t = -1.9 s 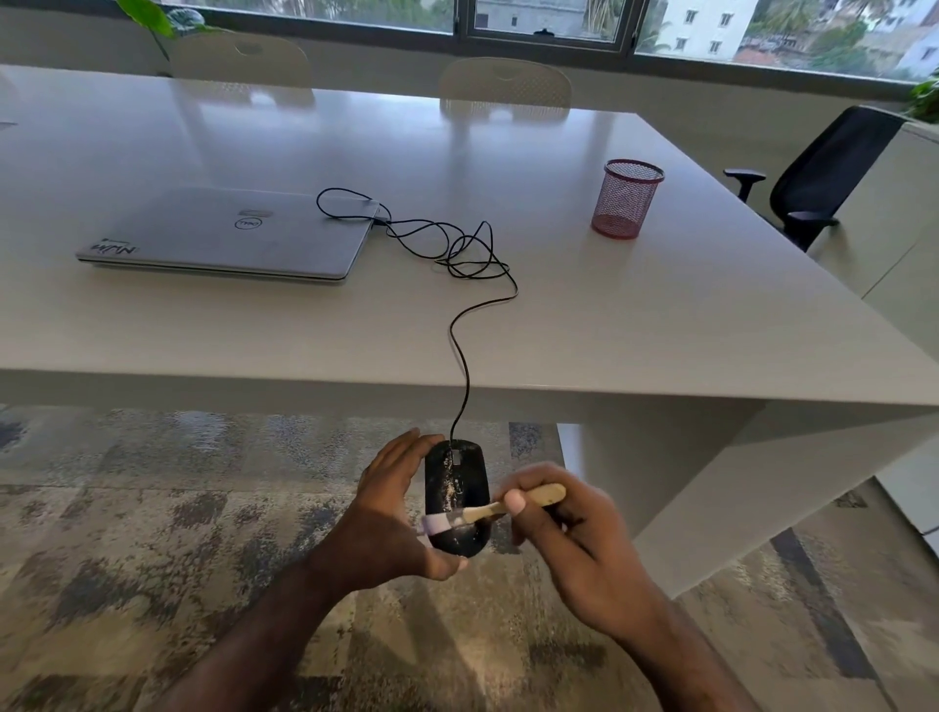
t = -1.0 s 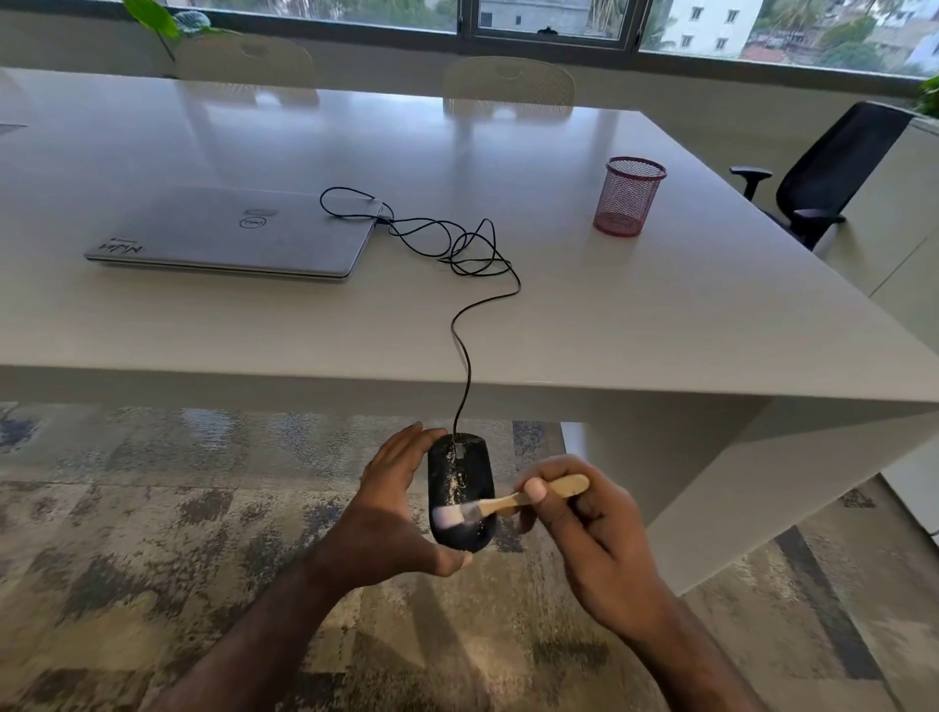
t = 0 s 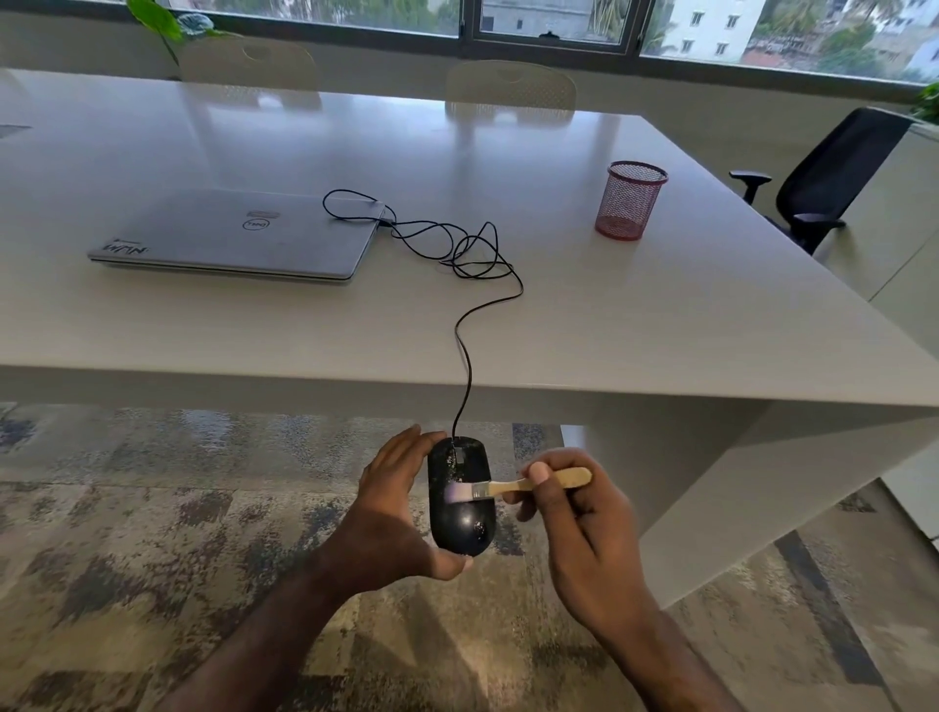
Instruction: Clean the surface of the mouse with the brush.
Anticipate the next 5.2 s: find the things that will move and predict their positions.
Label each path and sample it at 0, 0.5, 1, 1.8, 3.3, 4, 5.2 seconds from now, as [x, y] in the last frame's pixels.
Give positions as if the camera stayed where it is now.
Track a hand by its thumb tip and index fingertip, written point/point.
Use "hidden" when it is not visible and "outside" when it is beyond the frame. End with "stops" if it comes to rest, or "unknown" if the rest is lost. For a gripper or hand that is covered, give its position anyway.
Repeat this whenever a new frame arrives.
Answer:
black wired mouse: [461, 495] [462, 504] [465, 505] [467, 508] [463, 506] [460, 492] [445, 477]
small wooden-handled brush: [518, 484] [506, 495] [496, 498] [511, 482] [563, 437] [519, 471] [512, 489]
left hand: [467, 565]/[453, 436] [466, 578]/[461, 442] [469, 578]/[457, 437] [470, 586]/[458, 443] [462, 583]/[458, 444] [452, 564]/[451, 425] [479, 536]/[432, 468]
right hand: [540, 465]/[523, 477] [525, 475]/[511, 489] [509, 475]/[499, 493] [531, 466]/[514, 475] [573, 433]/[561, 431] [485, 476]/[496, 464] [471, 478]/[490, 474]

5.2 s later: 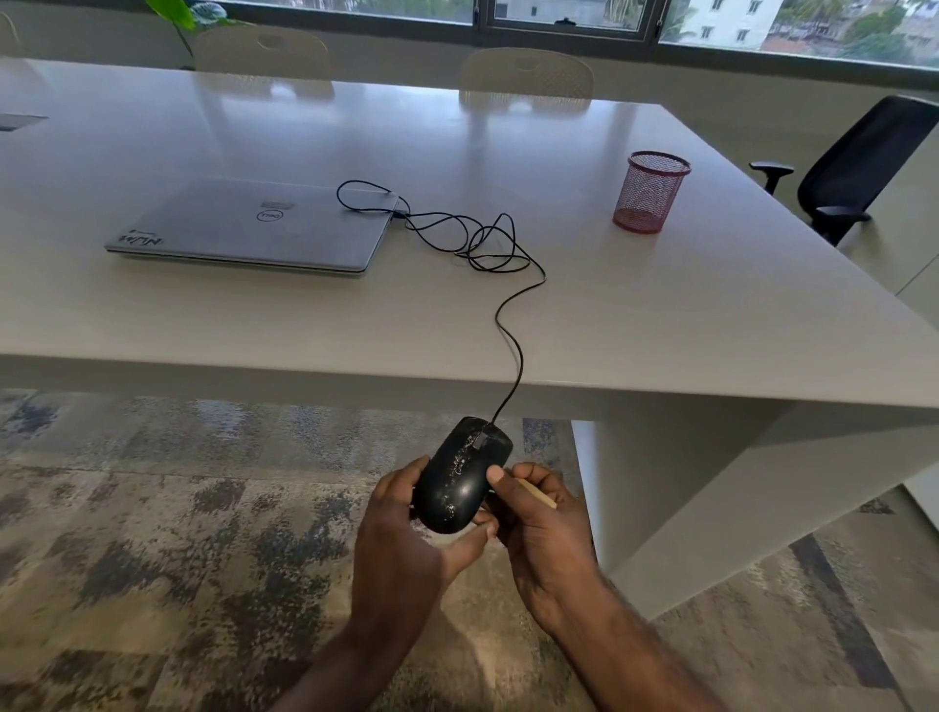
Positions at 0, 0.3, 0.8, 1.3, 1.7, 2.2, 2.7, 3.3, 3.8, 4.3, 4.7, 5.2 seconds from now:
black wired mouse: [461, 474] [458, 471] [430, 479] [435, 482] [433, 481] [439, 481] [440, 480] [442, 476] [441, 476] [447, 472] stops
small wooden-handled brush: [528, 487] [533, 484] [583, 450] [530, 464] [535, 455] [524, 460] [530, 452] [558, 446] [557, 450] [546, 452] [542, 456] [531, 463]
left hand: [494, 535]/[447, 464] [480, 520]/[452, 461] [431, 533]/[417, 457] [431, 538]/[423, 463] [431, 537]/[420, 460] [435, 536]/[427, 460] [436, 532]/[429, 456] [438, 532]/[430, 457] [438, 530]/[428, 456] [443, 526]/[432, 451] [443, 525]/[429, 451] [451, 525]/[434, 449]
right hand: [487, 476]/[505, 471] [497, 474]/[506, 469] [590, 434]/[566, 437] [536, 458]/[532, 456] [534, 448]/[532, 453] [521, 449]/[522, 457] [532, 443]/[532, 450] [559, 435]/[555, 442] [562, 437]/[557, 448] [549, 441]/[544, 452] [546, 444]/[540, 454] [532, 451]/[529, 462]

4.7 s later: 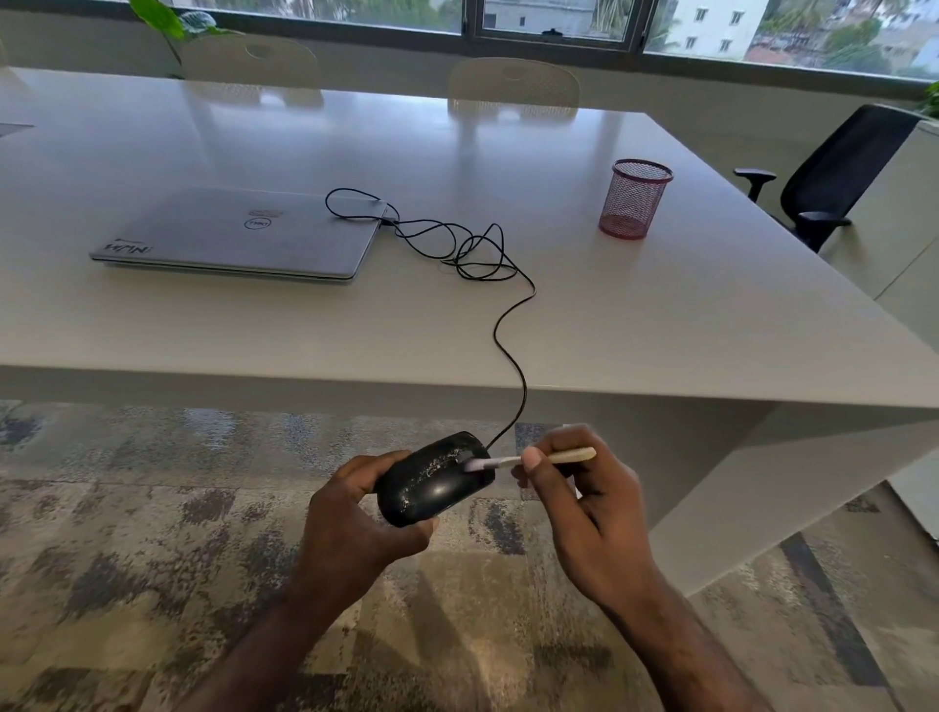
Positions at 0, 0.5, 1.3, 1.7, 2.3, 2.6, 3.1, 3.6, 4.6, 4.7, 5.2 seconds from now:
small wooden-handled brush: [528, 460] [517, 466] [514, 469] [510, 473] [497, 488] [516, 470] [495, 487] [467, 510] [484, 497] [487, 503] [473, 499]
left hand: [432, 530]/[418, 456] [439, 530]/[423, 454] [439, 529]/[420, 450] [443, 525]/[426, 451] [443, 521]/[427, 451] [444, 523]/[427, 450] [448, 510]/[426, 447] [450, 513]/[428, 448] [453, 516]/[431, 449] stops
right hand: [532, 447]/[526, 458] [518, 454]/[515, 465] [515, 461]/[511, 471] [508, 464]/[508, 475] [496, 478]/[499, 489] [512, 462]/[511, 466] [495, 470]/[487, 472] [454, 505]/[443, 500] [483, 495]/[470, 486] [476, 501]/[462, 492] [472, 501]/[459, 492]

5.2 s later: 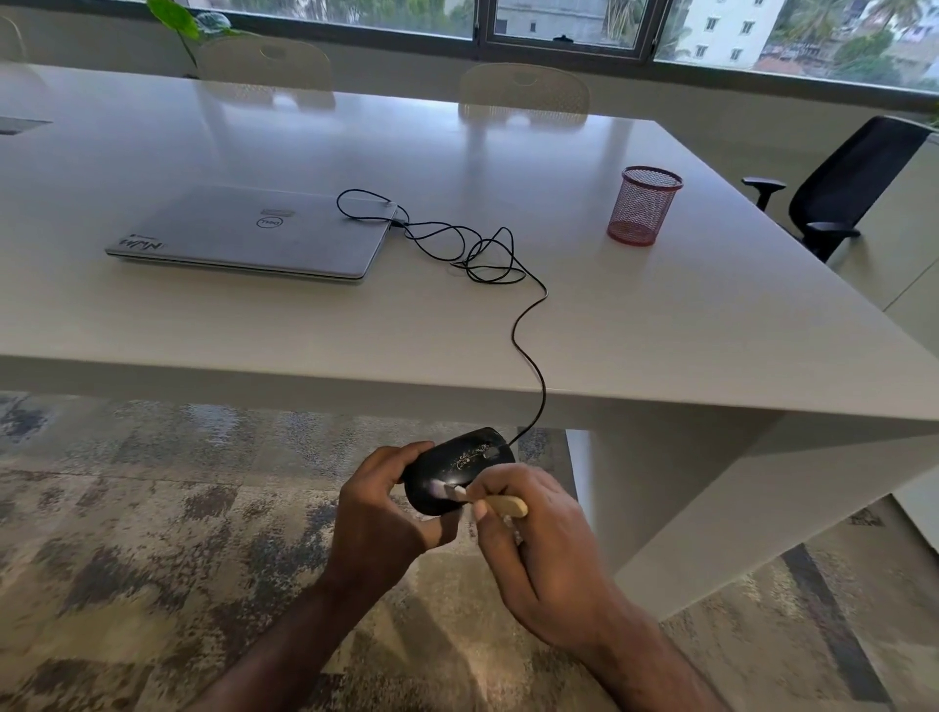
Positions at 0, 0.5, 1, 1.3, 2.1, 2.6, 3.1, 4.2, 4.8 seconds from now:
black wired mouse: [458, 471] [463, 472] [467, 471] [457, 476] [468, 488] stops
small wooden-handled brush: [480, 499] [455, 503] [438, 510] [488, 480] [501, 413] [477, 409] [471, 397] [455, 406] [482, 404]
left hand: [463, 518]/[437, 450] [460, 512]/[444, 447] [449, 499]/[449, 446] [461, 518]/[441, 453] [462, 541]/[444, 468] [464, 535]/[444, 467] [463, 532]/[446, 463] [466, 533]/[443, 467] [463, 537]/[455, 462]
right hand: [478, 501]/[466, 492] [453, 506]/[440, 496] [423, 511]/[415, 503] [487, 477]/[478, 477] [491, 402]/[493, 415] [464, 387]/[473, 407] [459, 369]/[466, 388] [442, 374]/[454, 395] [473, 391]/[475, 401]

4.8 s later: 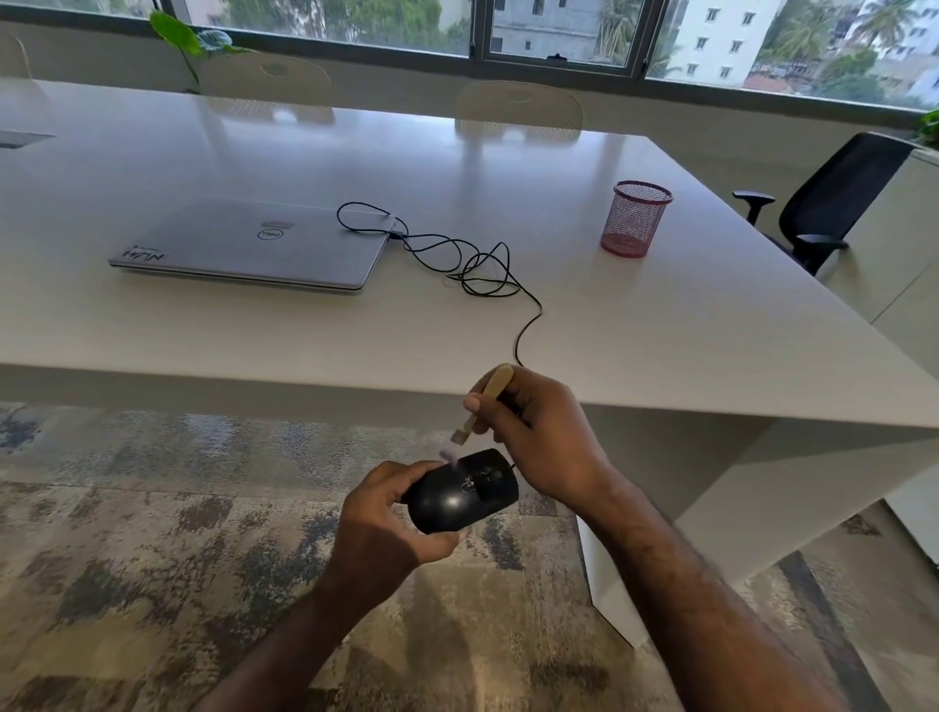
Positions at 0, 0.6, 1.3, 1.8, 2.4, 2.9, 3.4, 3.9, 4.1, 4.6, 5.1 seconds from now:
black wired mouse: [462, 490] [458, 492] [459, 493] [456, 499] [454, 495] [452, 488] [449, 486] stops
small wooden-handled brush: [478, 411] [487, 406] [467, 424] [494, 418] [515, 418] [510, 424] [519, 421] [523, 424] [521, 421] [521, 442] [521, 452]
left hand: [459, 542]/[452, 468] [454, 546]/[446, 473] [457, 542]/[446, 486] [451, 553]/[443, 476] [451, 549]/[442, 474] [452, 542]/[439, 472] [446, 540]/[434, 469] stops
right hand: [469, 398]/[471, 408] [481, 395]/[482, 407] [459, 398]/[463, 419] [486, 382]/[495, 410] [511, 394]/[512, 411] [504, 401]/[507, 418] [511, 403]/[518, 425] [521, 397]/[523, 417] [517, 409]/[516, 422] [521, 439]/[514, 444] [518, 444]/[510, 455]

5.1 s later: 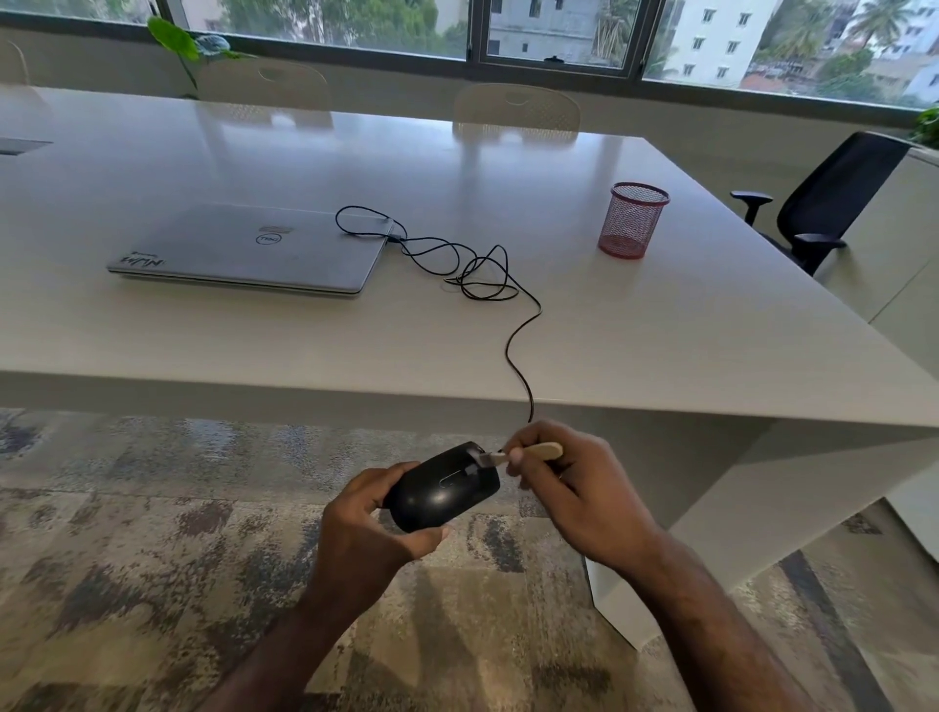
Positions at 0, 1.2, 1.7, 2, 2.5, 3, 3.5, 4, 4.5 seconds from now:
small wooden-handled brush: [519, 455] [525, 468] [517, 469] [526, 448] [529, 444] [515, 453] [473, 480] [517, 450] [472, 482]
right hand: [517, 447]/[509, 458] [521, 458]/[519, 471] [519, 457]/[520, 469] [528, 439]/[528, 451] [531, 438]/[527, 449] [515, 448]/[512, 459] [473, 472]/[471, 482] [512, 445]/[512, 454] [477, 476]/[472, 485]

